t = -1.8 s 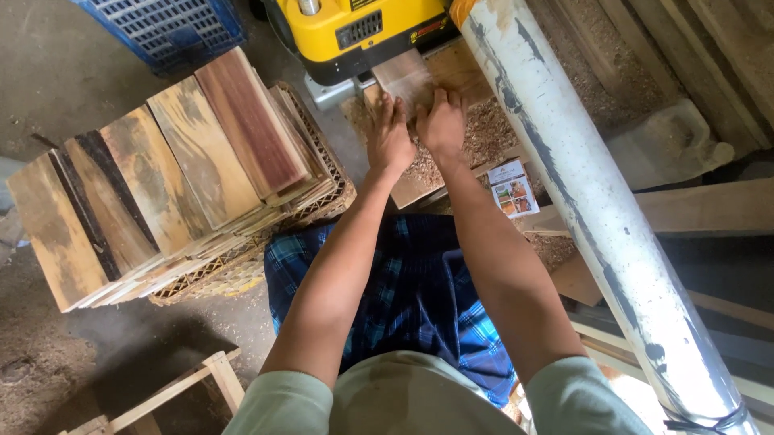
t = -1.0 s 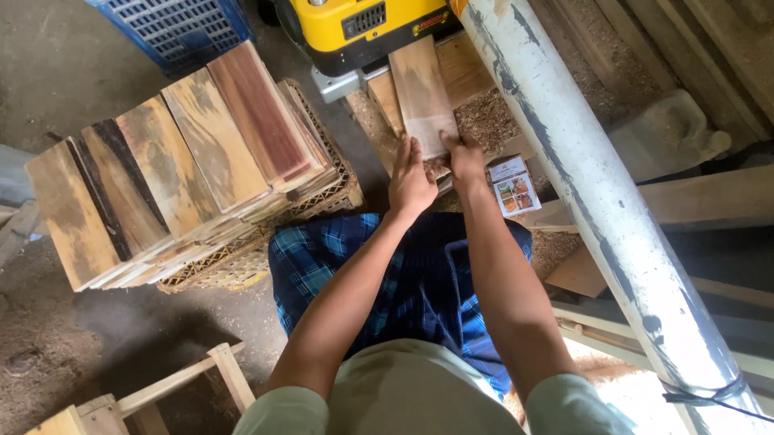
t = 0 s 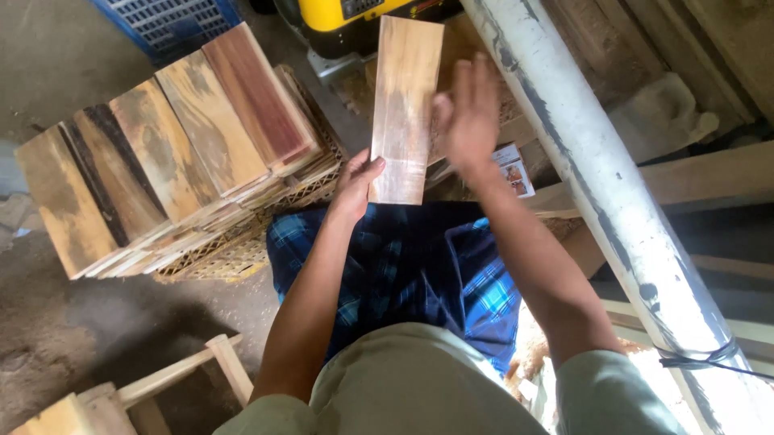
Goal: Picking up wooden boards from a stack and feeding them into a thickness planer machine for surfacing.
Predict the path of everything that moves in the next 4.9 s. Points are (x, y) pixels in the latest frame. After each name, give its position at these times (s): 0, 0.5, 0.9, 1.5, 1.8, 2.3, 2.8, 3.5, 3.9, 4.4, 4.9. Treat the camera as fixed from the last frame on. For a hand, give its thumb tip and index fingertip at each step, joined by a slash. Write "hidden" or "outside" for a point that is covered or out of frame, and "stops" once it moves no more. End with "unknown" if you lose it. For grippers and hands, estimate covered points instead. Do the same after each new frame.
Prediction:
pale tan wooden board with grey patch: (404, 111) (404, 121) (391, 94) (208, 156) (112, 198) (52, 197) (44, 194) (47, 198) (39, 191) (41, 200) (53, 197)
left hand: (383, 163)/(382, 152) (378, 168)/(379, 156) (365, 152)/(358, 139) (220, 229)/(212, 217) (117, 266)/(113, 258) (42, 248)/(36, 243) (69, 247)/(37, 246) (73, 254)/(32, 247) (80, 248)/(30, 253) (142, 231)/(109, 221) (284, 159)/(260, 132)
right hand: (433, 106)/(454, 81) (446, 49)/(449, 12) (400, 165)/(410, 136) (259, 212)/(256, 182) (170, 247)/(164, 217) (90, 262)/(77, 219) (102, 255)/(67, 225) (97, 254)/(68, 222) (133, 262)/(73, 233) (203, 226)/(176, 201) (328, 164)/(327, 125)

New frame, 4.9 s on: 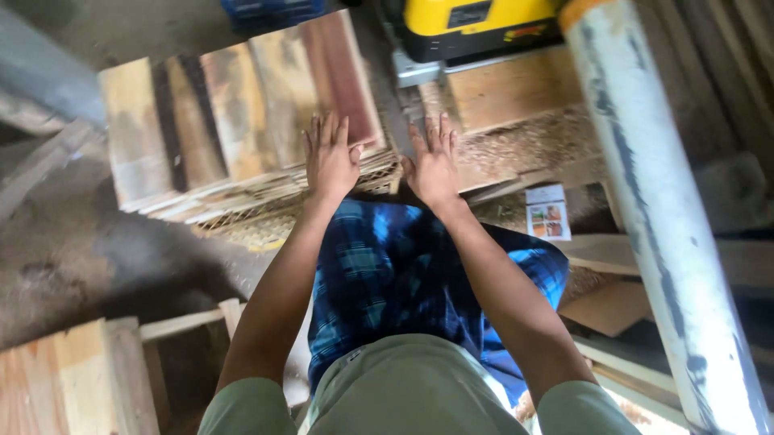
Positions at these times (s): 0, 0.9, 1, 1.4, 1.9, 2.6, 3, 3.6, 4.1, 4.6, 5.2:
reddish-brown wooden board: hidden (532, 63) (531, 64) (530, 66) (534, 79) (511, 117) (489, 146) (497, 125) (452, 99) (247, 129) (186, 141)
left hand: (361, 147)/(345, 117) (489, 130)/(491, 102) (482, 127)/(492, 99) (475, 125)/(493, 99) (482, 132)/(488, 104) (485, 153)/(478, 134) (462, 193)/(457, 173) (457, 196)/(447, 177) (425, 184)/(418, 159) (261, 204)/(253, 189) (210, 207)/(175, 182)
right hand: (401, 161)/(411, 124) (511, 107)/(545, 79) (515, 96)/(551, 64) (524, 87)/(543, 62) (518, 120)/(541, 96) (485, 184)/(533, 148) (485, 198)/(494, 180) (483, 195)/(489, 174) (451, 185)/(456, 160) (286, 192)/(287, 171) (228, 208)/(208, 173)

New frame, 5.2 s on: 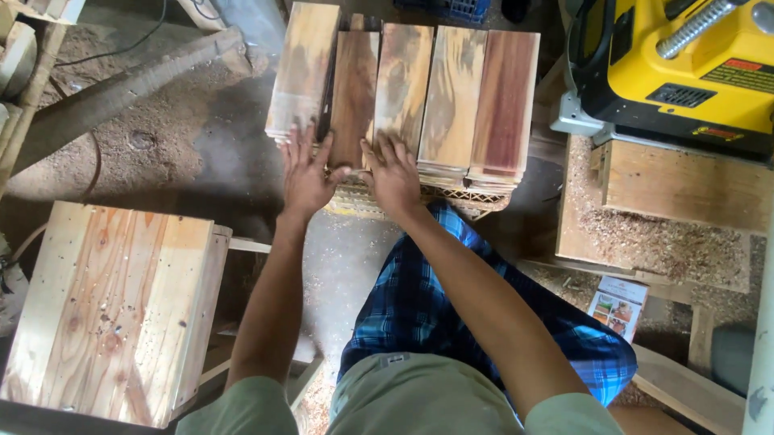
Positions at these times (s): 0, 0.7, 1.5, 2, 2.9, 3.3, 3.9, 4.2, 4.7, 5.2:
reddish-brown wooden board: (353, 100) (352, 81) stops
left hand: (348, 169)/(331, 134) (340, 148)/(324, 116) (341, 126)/(328, 99) (377, 150)/(362, 124) (619, 217)/(629, 188) (609, 217)/(631, 190) stops
right hand: (359, 176)/(361, 139) (349, 152)/(361, 121) (354, 155)/(359, 118) (377, 183)/(379, 149) (611, 230)/(655, 205) (624, 236)/(647, 205) (629, 234)/(647, 206) stops

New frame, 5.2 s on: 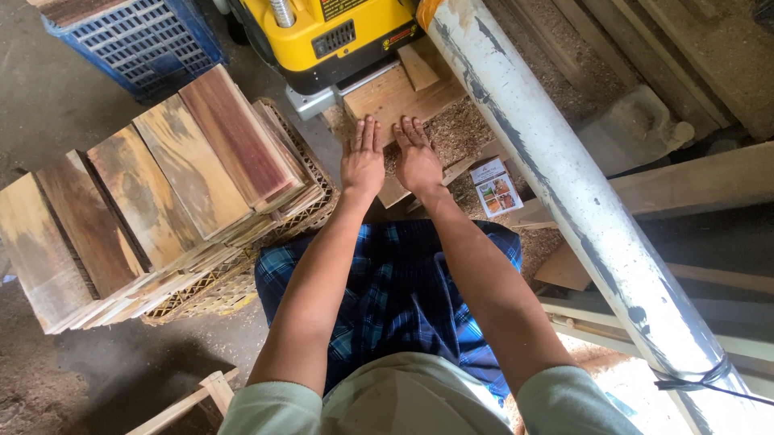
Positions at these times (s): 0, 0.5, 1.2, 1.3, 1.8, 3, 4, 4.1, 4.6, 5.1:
brown wooden board with knot and white patch: (418, 68) (428, 70) (413, 126) (411, 139) (403, 135) (127, 222) (125, 199) (128, 199) stops
left hand: (374, 156)/(377, 126) (375, 155)/(378, 127) (390, 165)/(382, 156) (397, 177)/(397, 171) (388, 201)/(387, 182) (160, 281)/(144, 266) (166, 266)/(125, 246) (165, 266)/(125, 246) (170, 269)/(128, 251) (238, 237)/(210, 222)
right hand: (401, 156)/(394, 128) (410, 107)/(435, 77) (399, 191)/(427, 155) (390, 208)/(422, 167) (418, 205)/(420, 183) (192, 258)/(198, 236) (173, 259)/(159, 228) (174, 259)/(159, 229) (195, 266)/(158, 238) (264, 241)/(245, 212)

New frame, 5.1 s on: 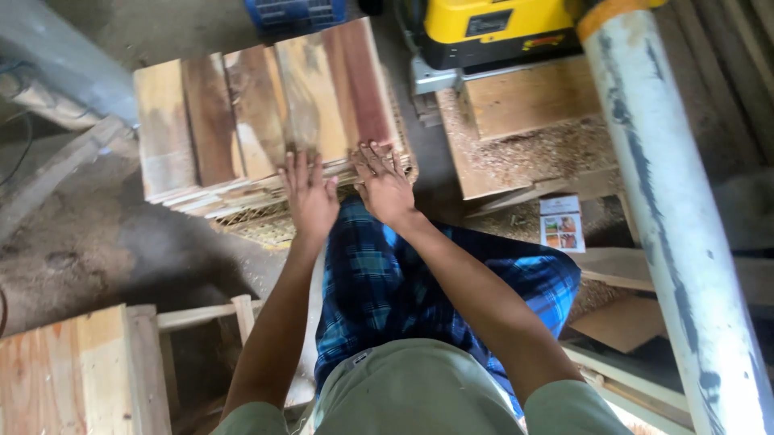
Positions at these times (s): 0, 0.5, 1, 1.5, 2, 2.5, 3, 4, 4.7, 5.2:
light wooden board with purple streak: hidden hidden hidden hidden (531, 64) (531, 64) (531, 64) (539, 111) (554, 120) (503, 150)
left hand: (336, 176)/(320, 154) (467, 159)/(478, 128) (477, 163)/(494, 130) (478, 159)/(495, 130) (477, 160)/(495, 129) (477, 162)/(493, 129) (480, 143)/(492, 117) (477, 189)/(484, 164) (475, 199)/(476, 171) (432, 207)/(435, 182)
right hand: (357, 189)/(351, 156) (481, 161)/(502, 126) (500, 158)/(504, 127) (500, 157)/(503, 127) (498, 157)/(502, 127) (496, 158)/(502, 129) (509, 131)/(520, 114) (503, 163)/(503, 161) (494, 205)/(512, 181) (511, 146)/(533, 115)

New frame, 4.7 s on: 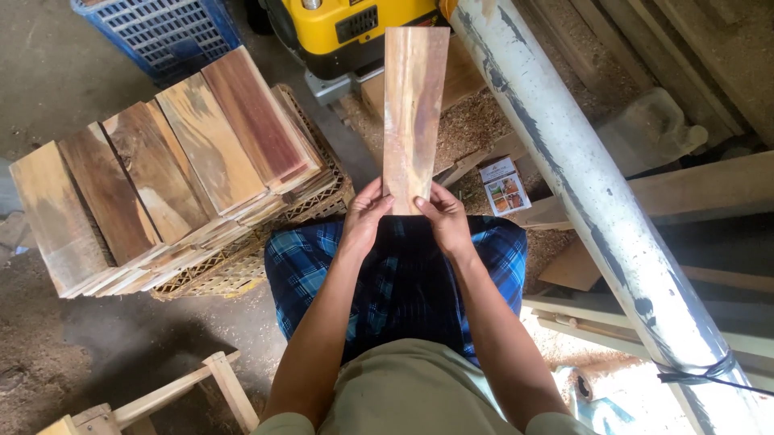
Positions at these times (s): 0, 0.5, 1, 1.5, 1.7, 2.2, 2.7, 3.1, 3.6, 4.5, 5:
light wooden board with purple streak: (411, 121) (380, 159) (382, 168) (292, 138) (209, 163) (173, 178) (167, 159) (171, 156) (181, 158) (183, 152) (189, 147)
left hand: (397, 198)/(390, 171) (358, 219)/(354, 194) (355, 221)/(353, 197) (316, 207)/(303, 184) (259, 223)/(242, 205) (217, 225)/(189, 206) (219, 215)/(185, 188) (222, 217)/(185, 187) (221, 217)/(188, 186) (225, 217)/(189, 185) (229, 217)/(192, 185)
right hand: (414, 200)/(424, 172) (406, 142)/(419, 107) (433, 97)/(445, 69) (336, 210)/(344, 173) (280, 220)/(284, 183) (243, 242)/(222, 203) (239, 213)/(210, 183) stops

